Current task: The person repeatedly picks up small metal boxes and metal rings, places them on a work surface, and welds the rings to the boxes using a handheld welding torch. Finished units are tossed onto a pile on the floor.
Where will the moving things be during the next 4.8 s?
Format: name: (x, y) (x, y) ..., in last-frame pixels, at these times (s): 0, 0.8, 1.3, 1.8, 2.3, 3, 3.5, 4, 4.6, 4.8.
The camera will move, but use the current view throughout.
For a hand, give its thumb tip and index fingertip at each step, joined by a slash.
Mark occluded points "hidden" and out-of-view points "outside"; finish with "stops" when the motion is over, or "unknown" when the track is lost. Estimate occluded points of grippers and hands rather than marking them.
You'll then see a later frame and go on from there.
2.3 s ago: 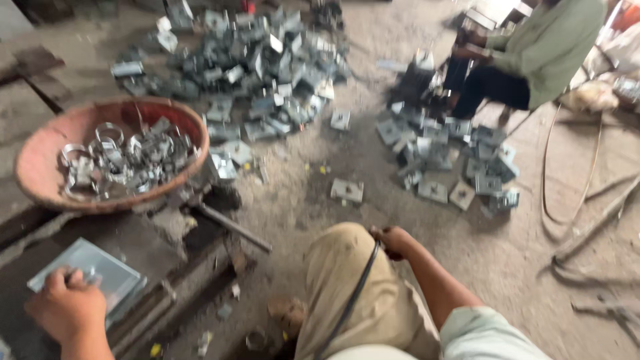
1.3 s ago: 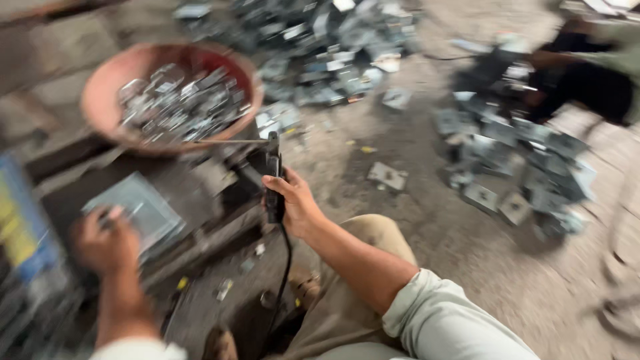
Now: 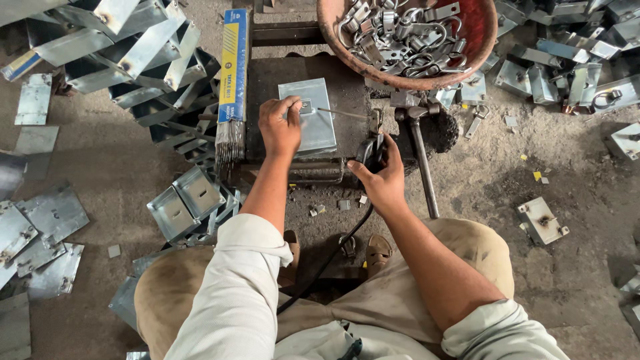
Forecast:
black welding electrode holder with cable: (374, 152) (368, 149) (366, 148) (366, 147) (373, 149) (362, 149) (390, 142) (407, 151) (419, 156) (420, 155)
shallow galvanized metal box: (308, 116) (309, 114) (306, 116) (308, 114) (306, 114) (306, 114) (306, 119) (298, 117) (301, 143) (304, 135)
left hand: (299, 103)/(297, 99) (298, 103)/(298, 98) (296, 104)/(295, 99) (297, 104)/(294, 99) (297, 103)/(295, 100) (297, 101)/(297, 98) (288, 120)/(263, 108) (330, 151)/(276, 130) (266, 186)/(324, 172) (268, 180)/(317, 161)
right hand: (350, 162)/(378, 133) (347, 162)/(372, 132) (346, 163)/(371, 133) (345, 163)/(361, 134) (349, 158)/(376, 131) (345, 161)/(360, 133) (373, 147)/(395, 124) (388, 153)/(411, 129) (407, 159)/(426, 138) (408, 159)/(430, 138)

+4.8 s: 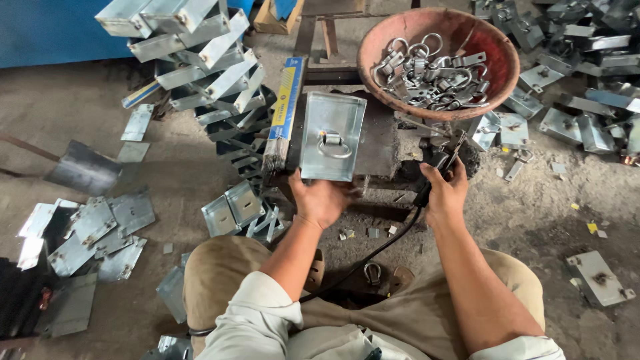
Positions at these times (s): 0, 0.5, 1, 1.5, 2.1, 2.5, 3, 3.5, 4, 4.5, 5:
black welding electrode holder with cable: (436, 165) (435, 168) (410, 172) (403, 173) (407, 172) (403, 174) (403, 172) (401, 184) (337, 203) (333, 192) (329, 190)
shallow galvanized metal box: (332, 137) (348, 153) (352, 153) stops
left hand: (299, 172)/(342, 162) (321, 183)/(320, 132) (323, 182)/(318, 134) (324, 178)/(319, 135) (325, 178)/(321, 133) (322, 177)/(319, 133) (328, 175)/(320, 129) (370, 290)/(378, 260) (401, 299)/(407, 269) (399, 289)/(411, 266) (392, 283)/(400, 258)
right hand: (424, 167)/(446, 152) (422, 169)/(440, 154) (395, 177)/(415, 160) (389, 182)/(406, 161) (391, 181)/(406, 161) (386, 181)/(403, 163) (388, 178)/(410, 155) (402, 199)/(418, 173) (340, 209)/(340, 194) (338, 203)/(338, 186) (337, 203)/(336, 185)

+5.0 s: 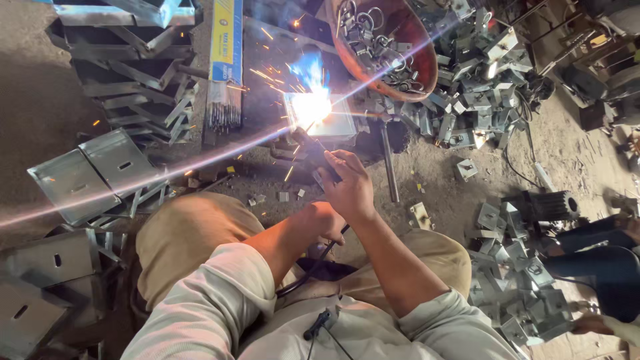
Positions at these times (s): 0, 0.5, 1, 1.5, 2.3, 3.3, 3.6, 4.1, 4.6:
black welding electrode holder with cable: (315, 156) (320, 156) (322, 157) (468, 161) (428, 285) hidden hidden hidden hidden
shallow galvanized metal box: (320, 114) (320, 114) (320, 114) (320, 114) (347, 135) (537, 309) (593, 359) hidden hidden
shallow galvanized metal box: (22, 315) (22, 315) (22, 315) (22, 315) (22, 315) (22, 315) (22, 315) (22, 315) outside
left hand: (342, 246)/(344, 223) (339, 241)/(341, 222) (342, 241)/(340, 219) (332, 225)/(336, 197) (336, 159)/(337, 122) (378, 199)/(379, 180) (218, 150)/(204, 130) (91, 217)/(75, 212) (46, 267)/(5, 287)
right hand: (322, 170)/(327, 152) (324, 170)/(330, 151) (325, 169)/(331, 151) (488, 159)/(477, 149) (439, 284)/(426, 293) (477, 281)/(468, 287) (423, 285)/(427, 281) (339, 217)/(341, 218) (342, 203)/(343, 206)

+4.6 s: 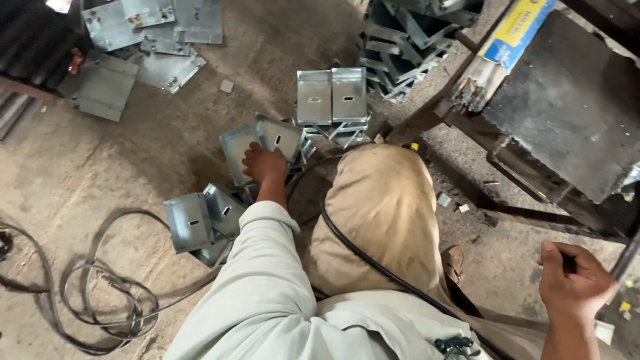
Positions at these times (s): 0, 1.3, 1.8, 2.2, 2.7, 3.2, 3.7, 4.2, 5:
shallow galvanized metal box: (243, 153) (584, 182) (560, 187) (528, 173) (498, 159) (498, 159) (502, 160) (511, 169) (521, 159)
metal ring with latch tab: hidden hidden hidden hidden outside (595, 193) (542, 148) (548, 158) (547, 152)
metal-handled hammer: outside outside outside outside outside outside (623, 215) outside outside
left hand: (276, 149)/(254, 148) (538, 200)/(525, 192) outside outside outside (637, 178)/(617, 183) (566, 123)/(555, 123) (575, 133)/(575, 130) (568, 135)/(568, 128)
right hand: (548, 247)/(547, 250) (579, 216)/(578, 211) (533, 209)/(559, 195) (552, 224)/(574, 202) (595, 218)/(603, 204) (559, 220)/(567, 215) (576, 248)/(612, 241) outside outside

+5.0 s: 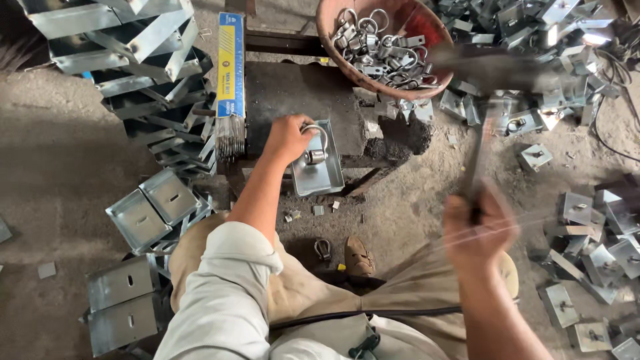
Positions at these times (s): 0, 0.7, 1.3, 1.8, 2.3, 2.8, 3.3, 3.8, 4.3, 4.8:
black welding electrode holder with cable: hidden hidden hidden hidden hidden hidden (549, 167) (363, 163) (348, 163) (347, 160)
shallow galvanized metal box: (316, 158) (325, 156) (321, 154) (308, 130) (306, 133) (309, 135) (306, 135) (301, 133) (299, 131) (298, 127)
metal ring with latch tab: (315, 148) (318, 148) (320, 141) (311, 121) (308, 127) (307, 126) (306, 127) (301, 124) (299, 123) hidden
metal-handled hammer: (485, 125) (402, 166) (397, 156) (402, 156) (417, 155) stops
left hand: (314, 131)/(312, 127) (307, 132)/(302, 126) (308, 123)/(303, 118) (319, 152)/(313, 142) (308, 126)/(306, 122) (310, 123)/(307, 117) (302, 123)/(300, 117) (296, 122)/(295, 117) (293, 122)/(293, 117) (294, 117)/(290, 113)
right hand: (450, 191)/(457, 198) (389, 209)/(393, 208) (401, 195)/(408, 186) (399, 191)/(401, 174) (433, 187)/(441, 173) (474, 270)/(458, 268) (579, 173)/(550, 159) (350, 176)/(372, 148) (332, 175)/(355, 147) (329, 175)/(355, 145)

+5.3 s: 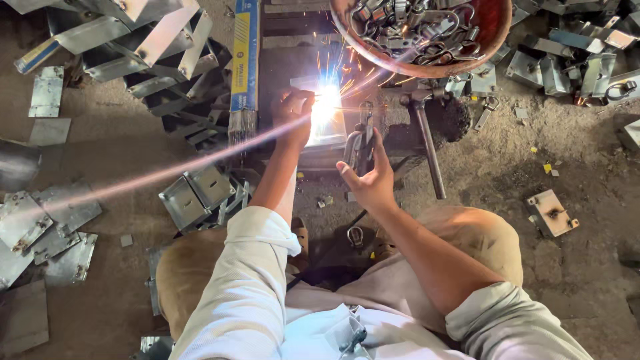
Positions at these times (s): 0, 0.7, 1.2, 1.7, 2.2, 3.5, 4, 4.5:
black welding electrode holder with cable: (361, 148) (413, 125) (414, 146) (443, 143) (460, 144) (401, 163) (398, 161) (396, 159)
shallow galvanized metal box: (318, 112) (317, 116) (322, 128) (315, 122) (330, 121) (337, 132) stops
metal ring with latch tab: hidden (317, 108) (321, 120) (319, 114) (331, 111) hidden hidden hidden
left hand: (312, 99)/(311, 96) (293, 104)/(279, 95) (358, 157)/(294, 140) (281, 153)/(310, 142) (299, 153)/(316, 143) (306, 167)/(296, 115) stops
right hand: (342, 164)/(373, 127) (383, 147)/(433, 106) (398, 180)/(428, 141) (425, 162)/(456, 134) (448, 160)/(471, 132) (395, 174)/(404, 151) stops

